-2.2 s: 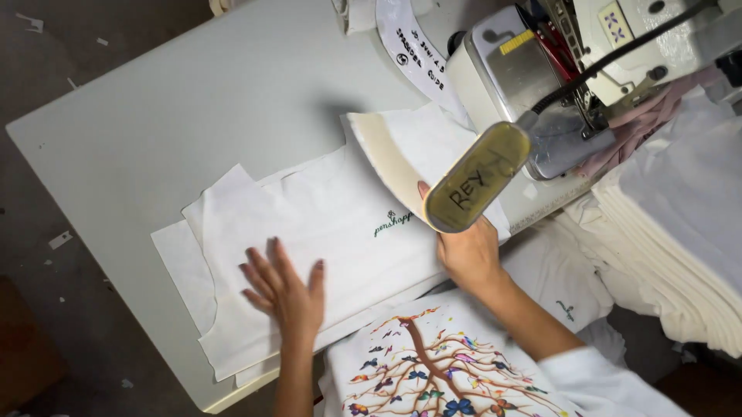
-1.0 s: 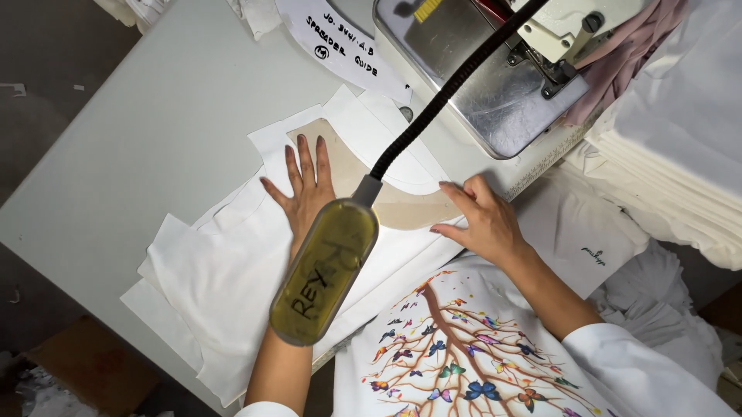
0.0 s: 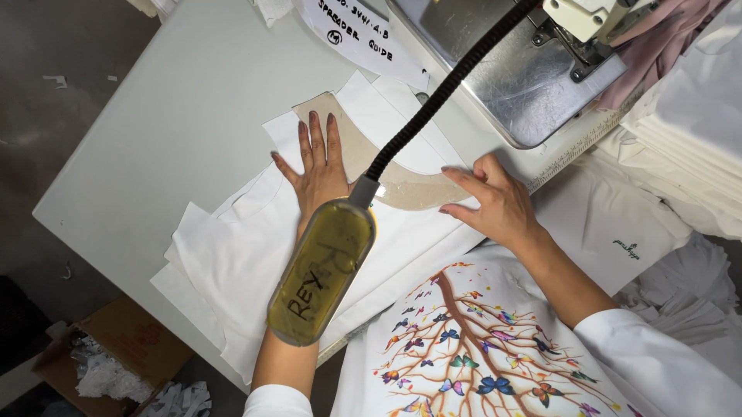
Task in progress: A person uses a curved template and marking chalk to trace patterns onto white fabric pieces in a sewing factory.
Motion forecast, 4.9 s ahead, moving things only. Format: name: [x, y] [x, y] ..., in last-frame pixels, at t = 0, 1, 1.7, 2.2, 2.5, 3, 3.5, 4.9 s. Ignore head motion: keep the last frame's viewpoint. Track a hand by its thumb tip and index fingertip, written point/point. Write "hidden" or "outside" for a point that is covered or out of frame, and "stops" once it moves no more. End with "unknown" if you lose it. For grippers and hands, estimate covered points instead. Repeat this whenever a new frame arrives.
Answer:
curved template, white with tan back: [371, 164] [368, 165] [366, 159] [366, 157] [359, 149] [376, 161] [371, 167] [340, 135]
left hand: [375, 168]/[330, 117] [363, 177]/[330, 114] [406, 187]/[352, 129] [417, 196]/[351, 129] [397, 172]/[346, 130] [359, 193]/[348, 129] [400, 200]/[343, 131] [408, 206]/[354, 142]
right hand: [448, 209]/[448, 173] [445, 211]/[442, 182] [444, 207]/[443, 178] [475, 200]/[457, 172] [444, 207]/[430, 202] [447, 211]/[446, 220] [500, 187]/[505, 204] [409, 178]/[410, 166]

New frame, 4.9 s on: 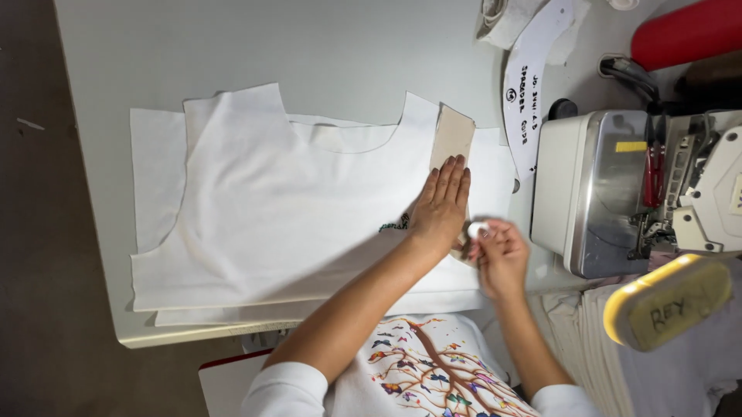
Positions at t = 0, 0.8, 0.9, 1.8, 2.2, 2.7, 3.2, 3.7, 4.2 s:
curved template, white with tan back: [456, 156] [453, 192] [455, 199] [474, 182] [477, 179] [366, 211] [321, 236] [268, 195] [255, 200]
white shirt panel with green logo: [325, 214] [325, 214] [325, 214] [365, 222] [354, 225] [339, 221] [355, 224] stops
small white marking chalk: [477, 229] [436, 219] [445, 249] hidden hidden hidden hidden hidden hidden
left hand: [454, 249]/[466, 172] [440, 190]/[460, 156] [440, 190]/[460, 156] [362, 246]/[339, 202] [209, 139]/[175, 102] [211, 152]/[191, 116] [153, 156]/[127, 142] [194, 327]/[157, 294] [172, 312]/[125, 306]
right hand: [480, 231]/[486, 223] [438, 225]/[433, 219] [450, 253]/[443, 247] [461, 224]/[479, 202] [473, 222]/[480, 199] [399, 234]/[392, 247] [338, 248]/[337, 246] [282, 220]/[286, 219] [267, 228]/[271, 229]

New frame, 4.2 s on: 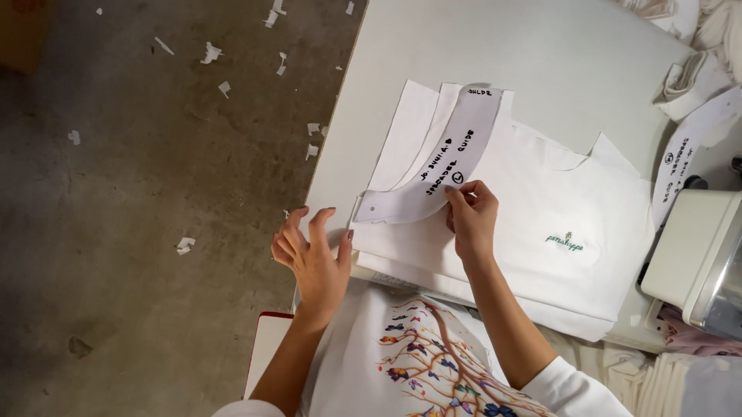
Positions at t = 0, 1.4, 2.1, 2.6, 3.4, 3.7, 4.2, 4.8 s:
curved template, white with tan back: [450, 164] [439, 167] [436, 167] [449, 144] [441, 160] stops
small white marking chalk: hidden hidden hidden hidden [490, 109] [487, 112] [496, 68] [471, 141]
left hand: [350, 234]/[331, 212] [423, 270]/[407, 221] [418, 269]/[403, 221] [422, 204]/[448, 142] [418, 185]/[467, 119] [419, 185]/[464, 122] [420, 158]/[464, 120] [427, 147]/[471, 123]
right hand: [449, 191]/[452, 193] [460, 176]/[474, 158] [443, 168]/[465, 132] [442, 173]/[458, 134] [491, 116]/[495, 102] [487, 119]/[489, 108] [496, 74]/[496, 63] [478, 146]/[468, 152]

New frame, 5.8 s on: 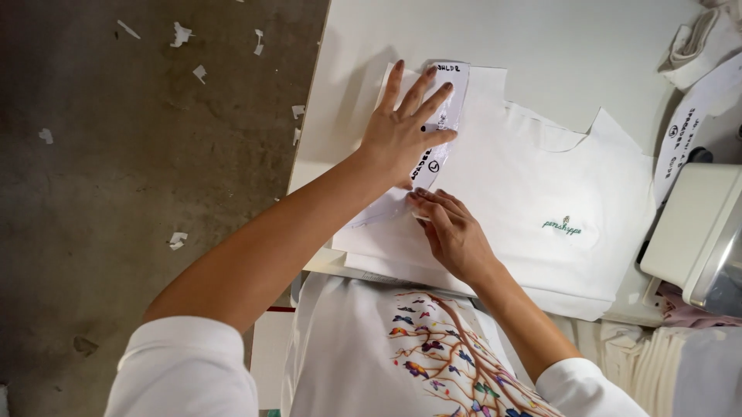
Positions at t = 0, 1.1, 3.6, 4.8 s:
curved template, white with tan back: [431, 159] [424, 159] hidden outside
white shirt panel with green logo: [504, 199] [504, 199] outside hidden
left hand: [409, 163]/[451, 136] [384, 204]/[440, 145] outside [450, 216]/[450, 182]
right hand: [428, 216]/[416, 205] [345, 226]/[331, 229] unknown

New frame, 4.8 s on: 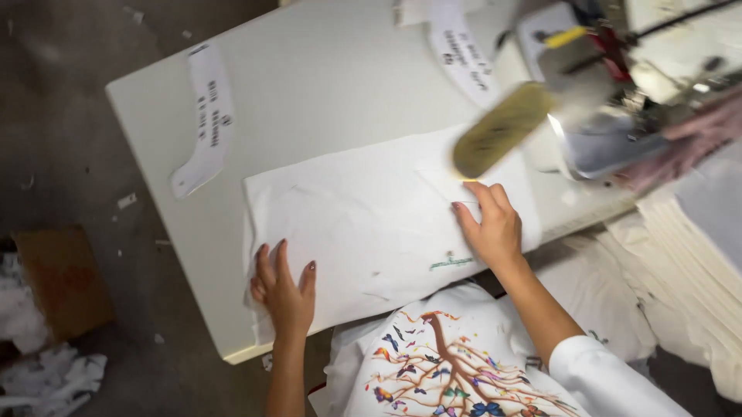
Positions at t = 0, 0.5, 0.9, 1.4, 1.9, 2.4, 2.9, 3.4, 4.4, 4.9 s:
white shirt panel with green logo: [383, 226] [383, 226] [383, 226] [383, 226] [383, 226] [385, 220] [381, 225] [372, 236] [340, 265] [349, 290]
left hand: [312, 265]/[289, 244] [349, 233]/[339, 226] [231, 300]/[221, 299] [302, 334]/[296, 333] [234, 345]/[217, 329] [274, 321]/[266, 323] [270, 329]/[263, 329] [203, 263]/[228, 250] [28, 320]/[40, 354] [9, 306]/outside
right hand: [456, 210]/[465, 190] [395, 262]/[400, 259] [386, 306]/[383, 301] [443, 306]/[443, 299] [508, 263]/[526, 247] [513, 260]/[531, 243] [512, 258]/[521, 253] [554, 199]/[542, 201] [687, 292]/[706, 255] unknown

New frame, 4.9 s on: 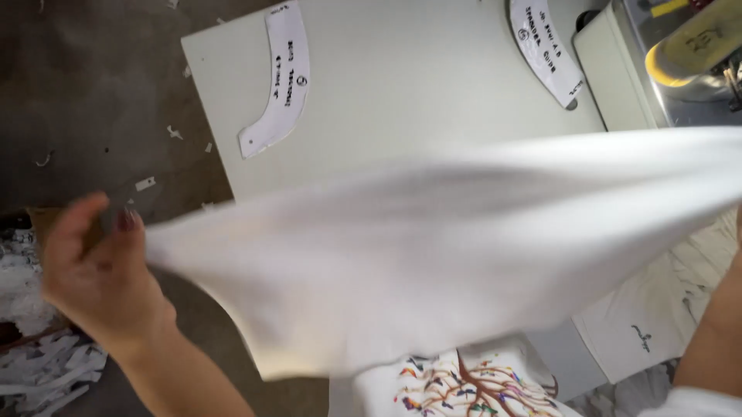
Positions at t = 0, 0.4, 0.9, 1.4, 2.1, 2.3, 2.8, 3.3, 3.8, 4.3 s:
curved template, white with tan back: [289, 81] [289, 81] [289, 81] [289, 81] [289, 81] [276, 56] [357, 114] [478, 261] [541, 210] [519, 162]
white shirt panel with green logo: [429, 243] [405, 122] [417, 195] [413, 191] [412, 175] stops
left hand: [120, 214]/[99, 203] [182, 243]/[154, 232] [278, 298]/[270, 286] [345, 245]/[296, 215] [314, 136]/[275, 113] [268, 95]/[205, 77] [316, 157]/[313, 158] [408, 238]/[404, 235] [518, 222]/[514, 231] [491, 146]/[478, 145]

